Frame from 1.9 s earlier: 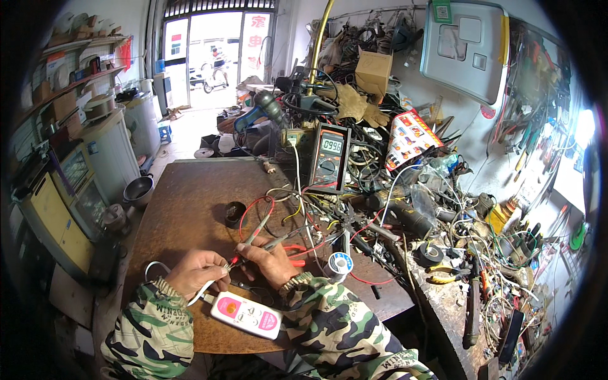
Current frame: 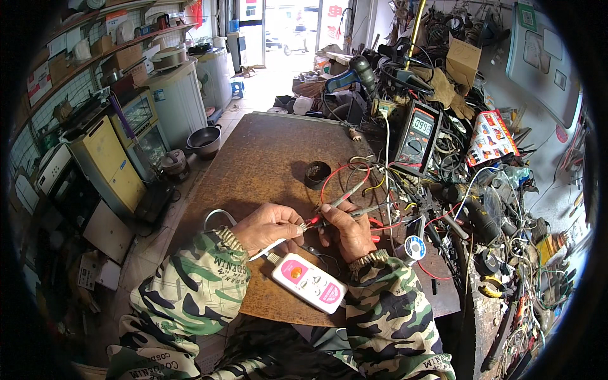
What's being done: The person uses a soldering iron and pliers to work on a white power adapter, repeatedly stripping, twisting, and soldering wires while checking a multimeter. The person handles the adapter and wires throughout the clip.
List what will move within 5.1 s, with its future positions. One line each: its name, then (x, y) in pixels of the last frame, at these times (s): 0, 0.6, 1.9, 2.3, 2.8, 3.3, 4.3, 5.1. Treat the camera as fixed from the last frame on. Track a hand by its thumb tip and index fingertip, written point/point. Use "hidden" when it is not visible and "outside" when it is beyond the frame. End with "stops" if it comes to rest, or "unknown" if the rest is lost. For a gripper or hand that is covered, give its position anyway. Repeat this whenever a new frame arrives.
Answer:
red-tipped multimeter probe: (337, 201) (344, 201) (344, 202) (338, 201) (377, 224) (347, 268) (389, 178) (345, 200)
black-tipped multimeter probe: (357, 213) (364, 213) (364, 213) (357, 212) (392, 245) (358, 292) (405, 198) (365, 212)
left hand: (300, 231)/(302, 232) (303, 229)/(303, 231) (306, 229)/(307, 232) (301, 229)/(301, 233) (310, 229)/(309, 227) (314, 236)/(311, 230) (309, 222)/(311, 224) (305, 230)/(306, 231)
right hand: (325, 208)/(322, 214) (329, 206)/(324, 214) (333, 207)/(327, 216) (327, 207)/(321, 215) (357, 236)/(348, 238) (319, 278)/(318, 273) (376, 184)/(371, 190) (336, 202)/(333, 215)

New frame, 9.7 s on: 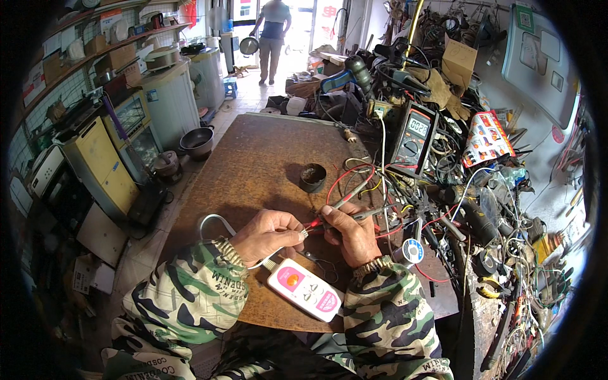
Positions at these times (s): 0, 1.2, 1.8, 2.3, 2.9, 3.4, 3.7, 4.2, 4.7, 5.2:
white and pink power adapter with cord: (304, 290) (304, 288) (312, 285) (318, 290) (318, 287) (308, 280) (296, 274) (289, 268) (308, 275) (319, 284)
red-tipped multimeter probe: (340, 203) (358, 194) (360, 217) hidden hidden (363, 222) stops
black-tipped multimeter probe: (359, 216) (373, 209) (355, 245) (343, 246) stops
solder spool with blue and white label: (410, 251) (410, 251) (410, 251) hidden hidden (410, 251) (397, 242) (527, 274) (526, 310) (521, 337)
left hand: (303, 237)/(302, 238) (297, 229)/(297, 230) (283, 202)/(283, 204) (295, 210)/(297, 213) (296, 210)/(296, 214) (281, 201)/(282, 202) (261, 233)/(260, 232) (269, 244)/(269, 241) (278, 256)/(275, 249) (276, 255)/(271, 250)
right hand: (327, 207)/(326, 219) (344, 200)/(342, 207) (387, 230)/(388, 236) (385, 155)/(400, 161) (402, 166)/(418, 174) (408, 258)/(424, 234) (390, 253)/(404, 233) (517, 292)/(525, 264) (522, 320)/(537, 301) (316, 192)/(334, 158)

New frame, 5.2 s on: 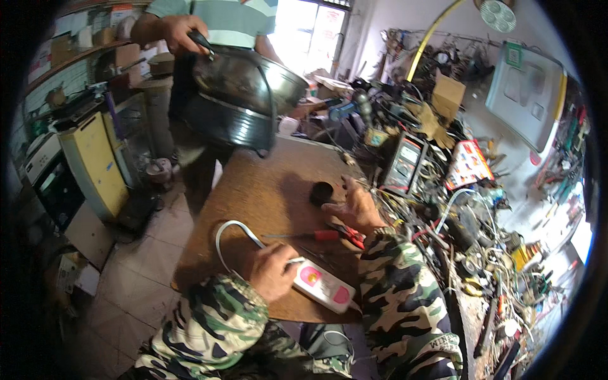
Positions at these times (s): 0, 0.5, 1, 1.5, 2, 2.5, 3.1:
white and pink power adapter with cord: (323, 286) (319, 281) (313, 281) (363, 283) (412, 195) (424, 239) (423, 233)
small round black tin: (322, 195) (360, 213) (478, 329) (483, 331) (486, 328) (483, 327) (475, 324)
left hand: (287, 260)/(283, 255) (298, 263)/(288, 255) (299, 296)/(300, 252) (357, 299)/(355, 266) (415, 212)/(396, 193) (423, 249)/(420, 218) (369, 307)/(373, 292)
right hand: (317, 206)/(332, 177) (353, 229)/(372, 196) (463, 336)/(488, 315) (468, 339)/(491, 322) (470, 336)/(494, 324) (470, 334)/(495, 323) (462, 334)/(487, 318)

